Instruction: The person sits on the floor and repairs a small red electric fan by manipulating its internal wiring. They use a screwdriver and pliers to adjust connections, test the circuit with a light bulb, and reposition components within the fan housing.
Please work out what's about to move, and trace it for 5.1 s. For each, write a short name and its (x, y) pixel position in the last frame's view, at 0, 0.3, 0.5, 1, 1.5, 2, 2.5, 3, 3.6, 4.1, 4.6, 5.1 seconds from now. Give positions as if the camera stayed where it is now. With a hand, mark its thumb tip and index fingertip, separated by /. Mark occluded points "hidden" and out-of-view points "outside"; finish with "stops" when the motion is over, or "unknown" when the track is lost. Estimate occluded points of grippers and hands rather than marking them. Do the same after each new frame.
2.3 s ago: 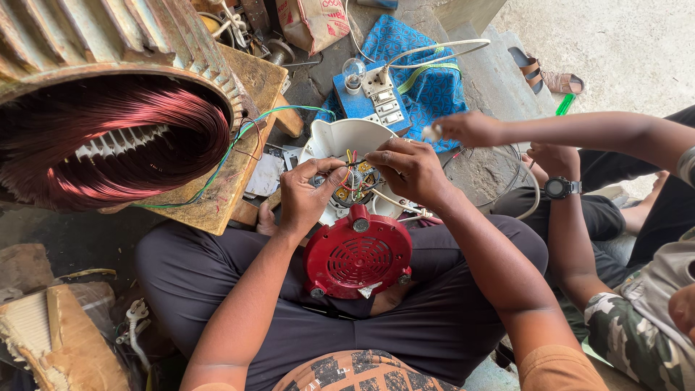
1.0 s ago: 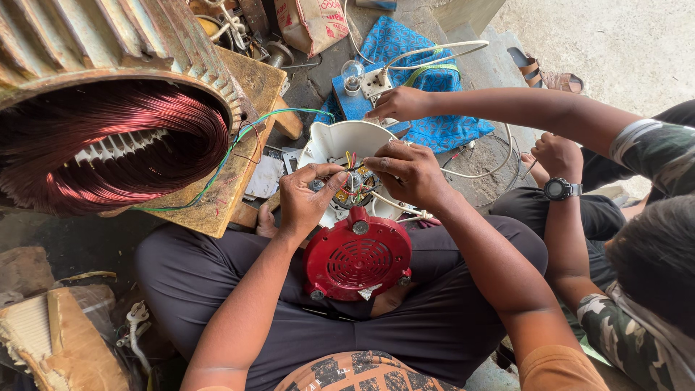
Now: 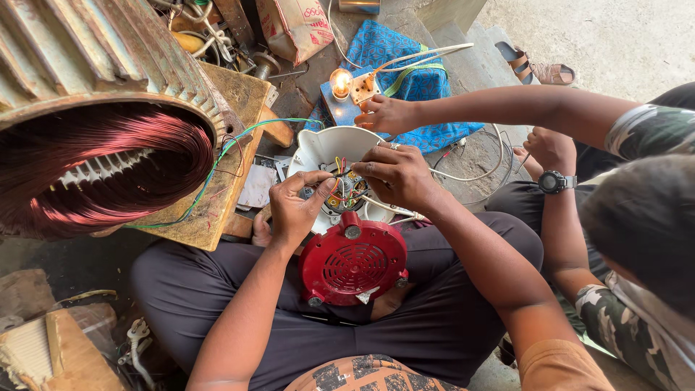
thin blue fan wire: (349, 172) (344, 172) (340, 172) (338, 172) (340, 171) (339, 172) (339, 173) (362, 159) (370, 155) (357, 168) (355, 173) (369, 169)
left hand: (332, 182)/(328, 174) (332, 182)/(328, 175) (330, 182)/(326, 175) (330, 183)/(326, 176) (330, 183)/(326, 176) (330, 180)/(325, 173) (330, 183)/(325, 175) (328, 183)/(326, 172) (329, 184)/(325, 172) (330, 184)/(327, 172) (330, 185)/(327, 173) (318, 172)/(307, 156)
right hand: (362, 176)/(352, 171) (360, 174)/(351, 170) (360, 174)/(351, 169) (360, 174)/(350, 169) (361, 174)/(352, 169) (360, 173)/(353, 166) (358, 174)/(351, 168) (374, 165)/(377, 158) (379, 165)/(381, 157) (368, 173)/(367, 166) (367, 174)/(365, 166) (371, 193)/(370, 175)

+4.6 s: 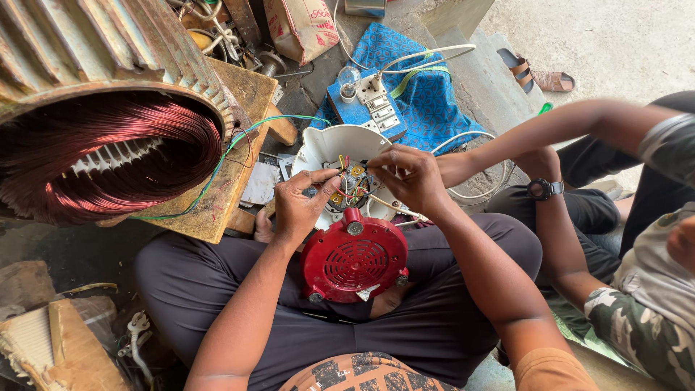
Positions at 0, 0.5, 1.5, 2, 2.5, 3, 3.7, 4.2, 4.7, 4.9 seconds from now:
green-handled screwdriver: (544, 110) (544, 110) (544, 110) (544, 110) (544, 110) (544, 110) (504, 149) (488, 165) (440, 227) (392, 214)
thin blue fan wire: (365, 167) (378, 160) stops
left hand: (337, 181)/(334, 169) (325, 168)/(315, 152) (351, 205)/(350, 156) (324, 191)/(312, 150) (316, 178)/(313, 168) (305, 185)/(298, 172) (305, 185)/(298, 174) (324, 183)/(320, 174) (366, 193)/(365, 167) (377, 208)/(382, 188)
right hand: (373, 171)/(372, 163) (376, 190)/(376, 173) (367, 199)/(368, 175) (396, 186)/(384, 187) (447, 150)/(449, 139) (429, 153)/(432, 145) (582, 97)/(646, 108) (547, 122)/(508, 135) (564, 169)/(456, 182) (513, 148)/(417, 175)

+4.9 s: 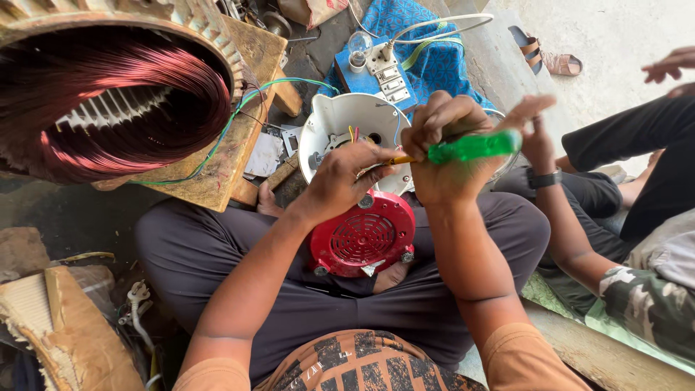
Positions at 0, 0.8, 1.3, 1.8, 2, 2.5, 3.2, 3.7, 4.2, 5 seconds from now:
green-handled screwdriver: (451, 151) (435, 125) (383, 118) (378, 118) (381, 116) (369, 103) (384, 88) (334, 59) (312, 16) outside
left hand: (392, 174)/(398, 154) (375, 156)/(380, 139) (377, 152)/(381, 141) (376, 148)/(378, 138) (373, 149)/(378, 137) (374, 152)/(376, 139) (380, 156)/(378, 144) (379, 159)/(379, 146) (378, 152)/(377, 139) (381, 149)/(378, 136)
right hand: (548, 111)/(442, 137) (504, 115)/(433, 142) (443, 117)/(399, 134) (419, 108)/(393, 118) (421, 94)/(394, 119) (411, 89)/(398, 125) (406, 104)/(411, 144) (412, 107)/(405, 143) (404, 90)/(395, 125) (409, 71)/(402, 117)

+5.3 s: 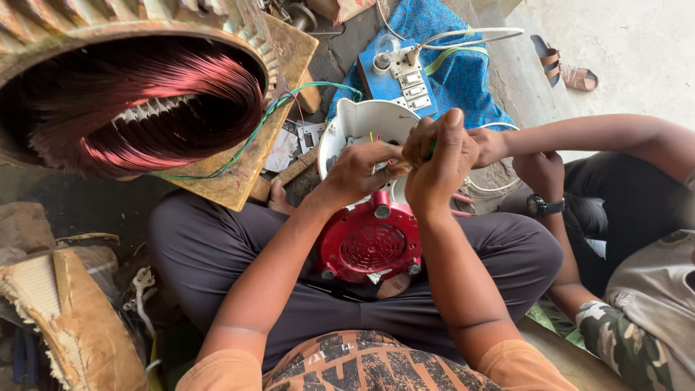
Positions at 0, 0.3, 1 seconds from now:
green-handled screwdriver: (430, 151) (438, 170) (416, 148)
left hand: (402, 173)/(406, 158) (409, 182)/(412, 176) (445, 127)/(432, 98)
right hand: (460, 119)/(433, 151) (470, 138)/(449, 167) (462, 119)/(468, 106)

